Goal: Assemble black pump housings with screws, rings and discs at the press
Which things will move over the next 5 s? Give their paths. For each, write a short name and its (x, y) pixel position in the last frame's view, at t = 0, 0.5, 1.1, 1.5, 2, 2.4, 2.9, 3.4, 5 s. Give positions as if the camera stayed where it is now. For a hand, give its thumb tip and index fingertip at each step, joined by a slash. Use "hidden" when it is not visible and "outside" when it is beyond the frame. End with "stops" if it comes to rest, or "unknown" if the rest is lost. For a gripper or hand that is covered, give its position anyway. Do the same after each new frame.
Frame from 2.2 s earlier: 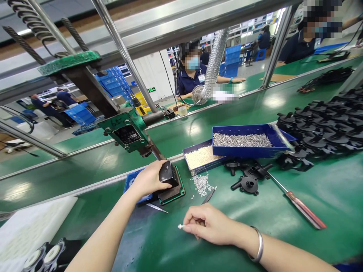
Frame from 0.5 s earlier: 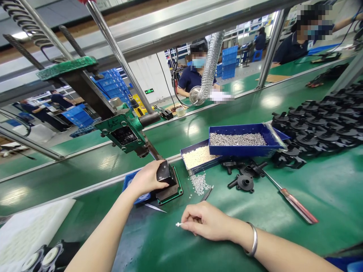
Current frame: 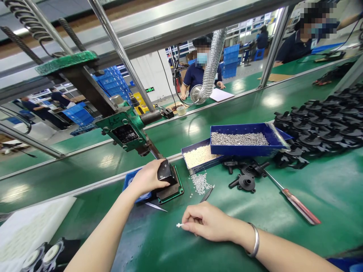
small white shaft pin: (179, 225) (179, 225) (179, 227) (180, 226) (180, 225) (181, 227) (182, 224) (185, 226) (229, 178)
black pump housing with white rotor: hidden hidden hidden hidden outside outside outside outside (100, 260)
black pump housing with white rotor: (53, 254) (53, 254) (53, 254) (53, 254) (53, 254) (53, 254) (53, 254) (52, 266) (108, 231)
left hand: (167, 183)/(168, 162) (167, 183)/(168, 162) (168, 183)/(168, 163) (169, 183)/(167, 162) (170, 183)/(167, 162) (128, 182)/(128, 173) (121, 193)/(122, 183) (56, 251)/(49, 239) (168, 240)/(165, 215)
right hand: (184, 229)/(185, 230) (184, 230)/(185, 231) (184, 231)/(185, 231) (184, 230)/(185, 230) (184, 229)/(186, 230) (184, 229)/(188, 232) (184, 225)/(189, 229) (187, 231)/(192, 233) (232, 180)/(235, 186)

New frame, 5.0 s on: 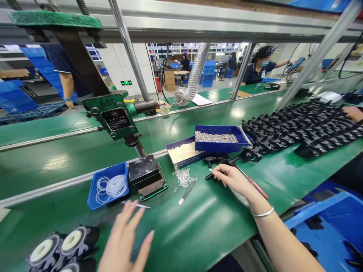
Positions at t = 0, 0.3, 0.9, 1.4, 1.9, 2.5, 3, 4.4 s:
small white shaft pin: (211, 170) (181, 201) (163, 193) (160, 199) (161, 200) (163, 199) (168, 206) (159, 212)
black pump cover with spout: (218, 176) (185, 207) (166, 211) (155, 200) (161, 200) (163, 199) (169, 197) (156, 212)
left hand: (154, 235)/(153, 208) (186, 221)/(182, 193) (174, 213)/(162, 187) (143, 193)/(157, 187) (148, 197)/(159, 188) (160, 203)/(161, 188) (160, 206)/(166, 192) (148, 213)/(151, 208)
right hand: (214, 171)/(215, 177) (187, 201)/(189, 203) (167, 194)/(167, 197) (164, 201)/(163, 205) (166, 202)/(165, 206) (168, 200)/(170, 208) (171, 198)/(162, 189) (158, 215)/(161, 202)

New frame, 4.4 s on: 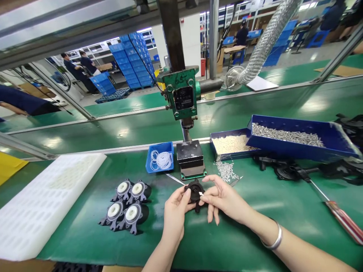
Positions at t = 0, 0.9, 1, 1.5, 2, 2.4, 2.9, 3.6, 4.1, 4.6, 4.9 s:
small white shaft pin: (201, 194) (200, 193) (200, 193) (202, 192) (202, 227) (198, 211) (199, 201) (199, 202) hidden hidden hidden
black pump cover with spout: (195, 192) (197, 191) (196, 189) (198, 188) (200, 211) (200, 198) (203, 190) (202, 191) (205, 184) (197, 192) (198, 201)
black pump housing with white rotor: (133, 214) (133, 214) (133, 214) (133, 214) (133, 214) (133, 214) (140, 215) (143, 219) (197, 205) (198, 207) (195, 209)
left hand: (191, 190)/(192, 187) (194, 195)/(193, 188) (195, 197)/(195, 187) (195, 197)/(198, 186) (194, 227)/(197, 204) (137, 238)/(141, 207) (145, 229)/(148, 206) (148, 229)/(150, 205) (206, 224)/(192, 182) (206, 221)/(189, 181) (207, 223)/(188, 181)
right hand: (202, 197)/(202, 185) (206, 197)/(206, 202) (206, 197)/(207, 202) (202, 194)/(205, 187) (203, 205)/(196, 203) (205, 196)/(199, 193) (208, 187)/(203, 185) (207, 189)/(203, 187) (206, 181)/(208, 180) (194, 192)/(200, 189) (195, 203)/(197, 199)

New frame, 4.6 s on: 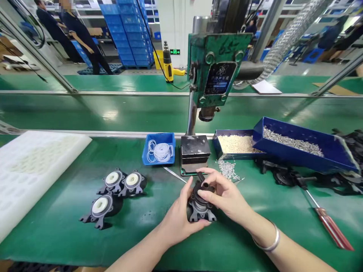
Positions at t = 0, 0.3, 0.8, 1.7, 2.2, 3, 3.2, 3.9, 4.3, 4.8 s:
black pump cover with spout: (204, 193) (203, 201) (202, 200) (198, 136) (199, 134) (197, 136) (197, 142) (205, 205) (212, 208) (223, 212)
black pump housing with white rotor: (200, 207) (199, 211) (200, 212) (198, 145) (199, 143) (197, 145) (197, 150) (206, 212) (212, 216) (225, 224)
press lever with red knob: (272, 23) hidden hidden outside outside (350, 82) hidden outside stops
left hand: (206, 222)/(191, 178) (208, 223)/(191, 179) (208, 225)/(203, 198) (209, 152)/(197, 133) (209, 148)/(197, 130) (208, 151)/(196, 132) (206, 156)/(195, 135) (214, 202)/(213, 198) (224, 203)/(223, 196) (225, 220)/(223, 200)
right hand: (202, 192)/(206, 189) (201, 204)/(203, 200) (199, 204)/(211, 203) unknown

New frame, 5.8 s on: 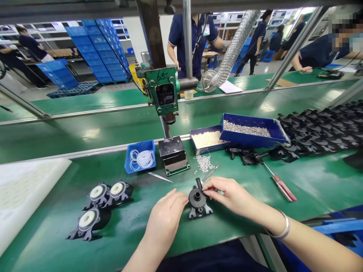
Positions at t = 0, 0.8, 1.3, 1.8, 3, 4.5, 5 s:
small silver screw: (204, 191) (203, 192) (204, 196) (206, 195) hidden (209, 200) (210, 202)
left hand: (185, 201)/(189, 202) (185, 203)/(191, 201) (185, 205)/(192, 203) (186, 208)/(192, 203) (186, 212)/(192, 205) (200, 217)/(200, 192) (200, 220)/(196, 191)
right hand: (206, 192)/(205, 195) (211, 197)/(202, 195) (211, 199)/(203, 198) (215, 206)/(206, 196) (217, 208)/(207, 199) (239, 125)/(242, 129) (220, 150)/(219, 153)

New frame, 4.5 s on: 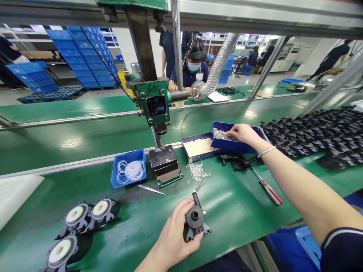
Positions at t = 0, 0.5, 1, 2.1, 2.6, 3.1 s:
left hand: (195, 232)/(194, 204) (196, 236)/(190, 203) (194, 219)/(202, 217) (188, 204)/(194, 205) (185, 210)/(194, 207) (197, 241)/(193, 205)
right hand: (228, 133)/(231, 136) (212, 159)/(212, 162) (203, 215)/(204, 224) (232, 139)/(234, 140) (234, 138)/(234, 139) (230, 149)/(229, 146)

